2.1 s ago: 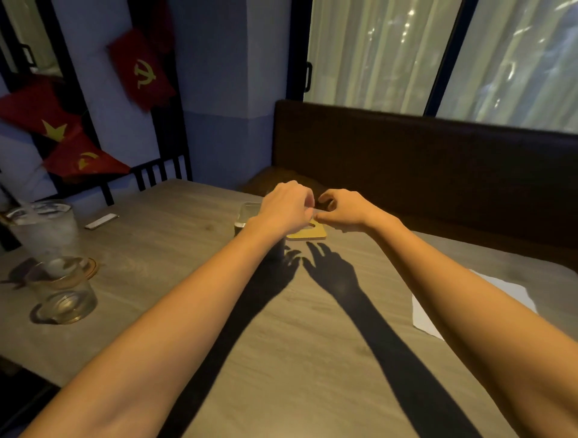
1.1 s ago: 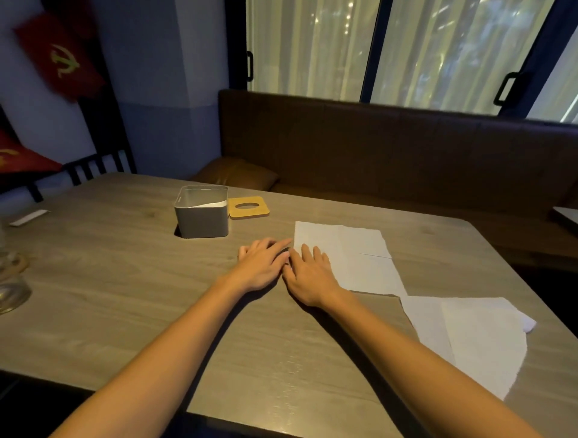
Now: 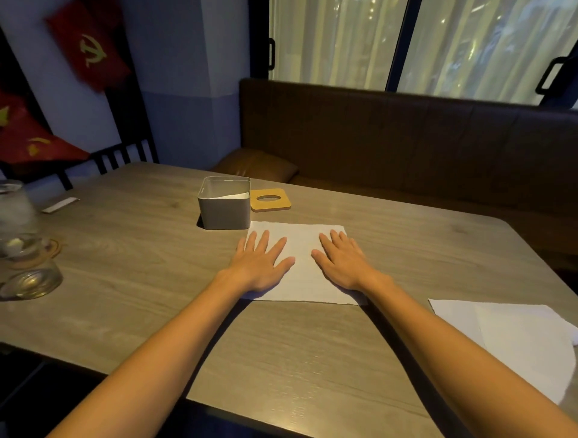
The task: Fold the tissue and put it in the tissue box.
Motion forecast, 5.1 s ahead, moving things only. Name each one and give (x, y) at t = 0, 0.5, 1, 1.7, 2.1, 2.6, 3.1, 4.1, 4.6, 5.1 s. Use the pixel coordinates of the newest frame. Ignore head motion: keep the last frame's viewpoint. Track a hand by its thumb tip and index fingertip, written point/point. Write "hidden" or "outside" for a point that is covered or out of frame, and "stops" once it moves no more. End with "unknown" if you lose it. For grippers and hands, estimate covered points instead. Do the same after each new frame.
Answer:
white paper tissue: (301, 259) (297, 263) (305, 271) (304, 272) (303, 265) (305, 284) (306, 290) (306, 288) (304, 287) (300, 287)
left hand: (290, 257)/(283, 236) (295, 242)/(294, 226) (285, 261)/(278, 239) (276, 243)/(268, 232) (275, 232)/(273, 230) (248, 286)/(261, 283) (247, 287)/(260, 280) (298, 286)/(303, 263) (291, 279)/(298, 253) (270, 279)/(270, 249)
right hand: (316, 250)/(323, 233) (295, 245)/(298, 229) (336, 247)/(340, 236) (326, 242)/(334, 242) (341, 235)/(340, 235) (354, 293)/(350, 289) (362, 309)/(353, 306) (312, 284)/(322, 254) (309, 293)/(321, 258) (327, 286)/(338, 258)

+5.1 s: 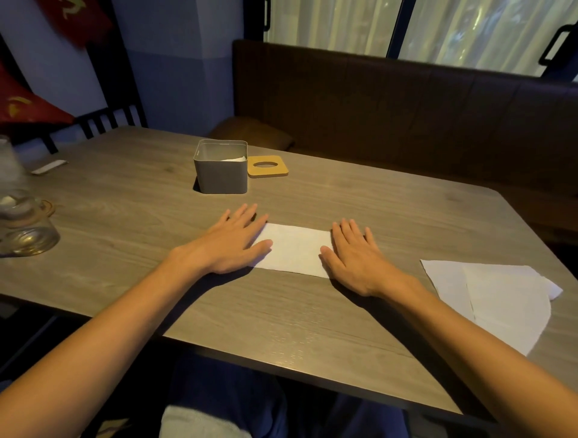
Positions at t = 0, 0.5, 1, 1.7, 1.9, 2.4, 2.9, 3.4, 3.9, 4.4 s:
white paper tissue: (297, 249) (293, 248) (309, 249) (280, 243) (271, 241) (268, 245) (266, 243) (275, 243) (257, 238) (252, 232)
left hand: (269, 239)/(268, 212) (259, 241)/(255, 215) (291, 246)/(295, 225) (259, 233)/(263, 212) (240, 241)/(244, 220) (233, 225)/(241, 211) (259, 238)/(264, 216) (273, 236)/(284, 214) (252, 247)/(230, 222) (242, 238)/(219, 214)
right hand: (325, 247)/(335, 221) (329, 248)/(340, 227) (333, 242)/(347, 241) (292, 195)/(291, 186) (262, 206)/(263, 204) (255, 206)/(260, 208) (266, 238)/(281, 218) (270, 246)/(280, 217) (284, 234)/(299, 225) (256, 216)/(261, 217)

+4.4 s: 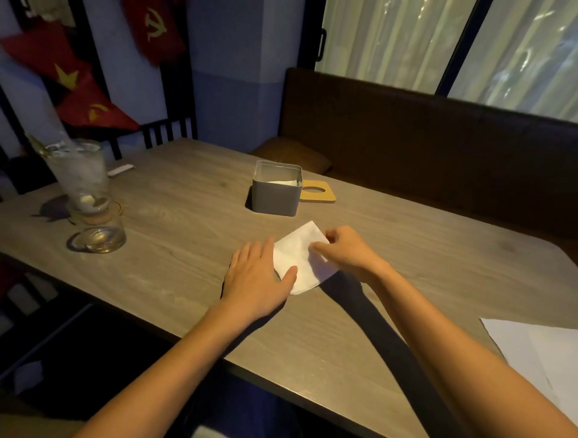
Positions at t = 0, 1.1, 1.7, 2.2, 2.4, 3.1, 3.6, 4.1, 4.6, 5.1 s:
white paper tissue: (303, 257) (276, 171) (279, 174) (276, 174) (275, 174) (277, 184) (286, 187) stops
white paper tissue: (544, 359) (544, 359) (544, 359) (544, 359) (544, 359) (544, 359) (544, 359) (544, 359) outside (522, 358)
left hand: (296, 263)/(273, 236) (257, 152)/(253, 145) (272, 160)/(273, 160) (266, 168)/(269, 158) (269, 161)/(270, 149) (259, 179)/(262, 169) (282, 185)/(275, 175) (386, 207)/(390, 192) (526, 332)/(517, 313) (465, 323)/(450, 297)
right hand: (308, 242)/(312, 244) (303, 166)/(305, 161) (292, 177)/(291, 177) (290, 182)/(290, 182) (288, 177)/(288, 176) (293, 186)/(296, 182) (297, 181)/(295, 171) (382, 206)/(383, 194) (510, 326)/(517, 311) (502, 323)/(497, 305)

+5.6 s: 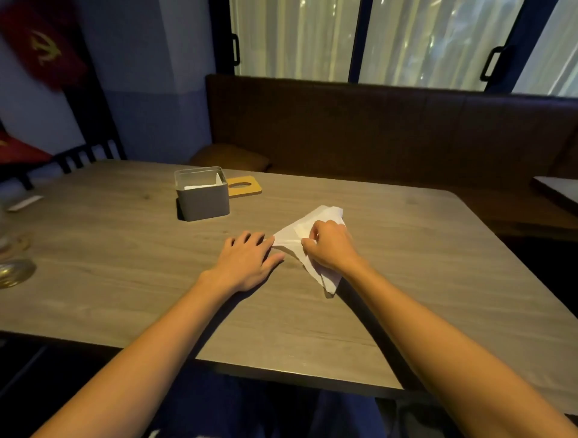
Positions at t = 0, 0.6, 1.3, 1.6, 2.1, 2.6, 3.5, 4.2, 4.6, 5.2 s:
white paper tissue: (316, 244) (267, 225) (271, 245) (276, 248) (278, 250) (276, 250) (265, 243) (287, 250) stops
left hand: (282, 252)/(274, 236) (216, 236)/(204, 246) (310, 256)/(305, 241) (276, 268)/(278, 237) (279, 248)/(268, 224) (249, 230)/(224, 219) (235, 219)/(233, 201) (254, 266)/(268, 248) (255, 276)/(268, 266) (249, 275)/(263, 268)
right hand: (302, 238)/(310, 242) (319, 206)/(317, 213) (294, 219)/(292, 216) (290, 232)/(288, 222) (272, 233)/(270, 218) (292, 214)/(301, 203) (281, 206)/(284, 208) (327, 233)/(320, 234) (331, 234)/(322, 240) (334, 232)/(323, 240)

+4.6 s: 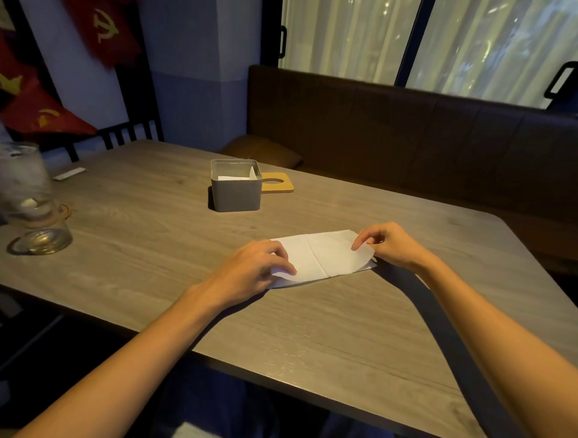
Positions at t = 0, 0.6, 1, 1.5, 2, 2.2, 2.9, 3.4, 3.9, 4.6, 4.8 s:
white paper tissue: (318, 257) (316, 257) (318, 257) (305, 257) (313, 258) (311, 261) (321, 256) (304, 252) (307, 251) (274, 252) (272, 252)
left hand: (281, 280)/(295, 271) (275, 278)/(291, 272) (297, 237)/(305, 230) (301, 260)/(284, 232) (294, 233)/(291, 221) (293, 240)/(290, 243) (283, 229)/(282, 228) (264, 227)/(264, 225) (301, 243)/(298, 233) (238, 241)/(243, 229) (237, 240)/(244, 228)
right hand: (364, 247)/(354, 251) (368, 244)/(355, 251) (374, 230)/(361, 235) (320, 248)/(324, 229) (325, 232)/(323, 215) (308, 235)/(305, 230) (322, 226)/(318, 227) (344, 232)/(342, 235) (343, 220)/(339, 217) (260, 216)/(261, 212) (251, 215)/(253, 217)

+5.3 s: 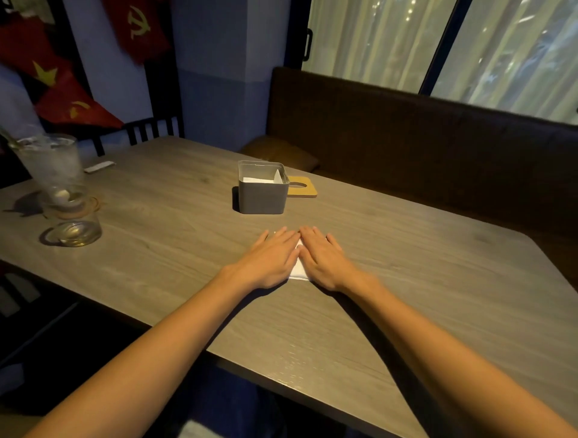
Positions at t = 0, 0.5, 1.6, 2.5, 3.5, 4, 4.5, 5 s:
white paper tissue: (299, 262) (303, 256) (288, 256) (264, 171) (269, 174) (266, 176) (267, 183) (261, 188)
left hand: (297, 248)/(301, 229) (287, 255)/(285, 226) (300, 243)/(287, 239) (252, 159)/(239, 142) (262, 177)/(257, 181) (258, 176)/(254, 167) (244, 177)/(245, 173) (262, 176)/(257, 169)
right hand: (298, 242)/(299, 229) (328, 249)/(337, 229) (300, 260)/(311, 257) (279, 146)/(279, 152) (277, 163)/(273, 157) (270, 169)/(271, 165) (285, 194)/(280, 187) (272, 174)/(270, 173)

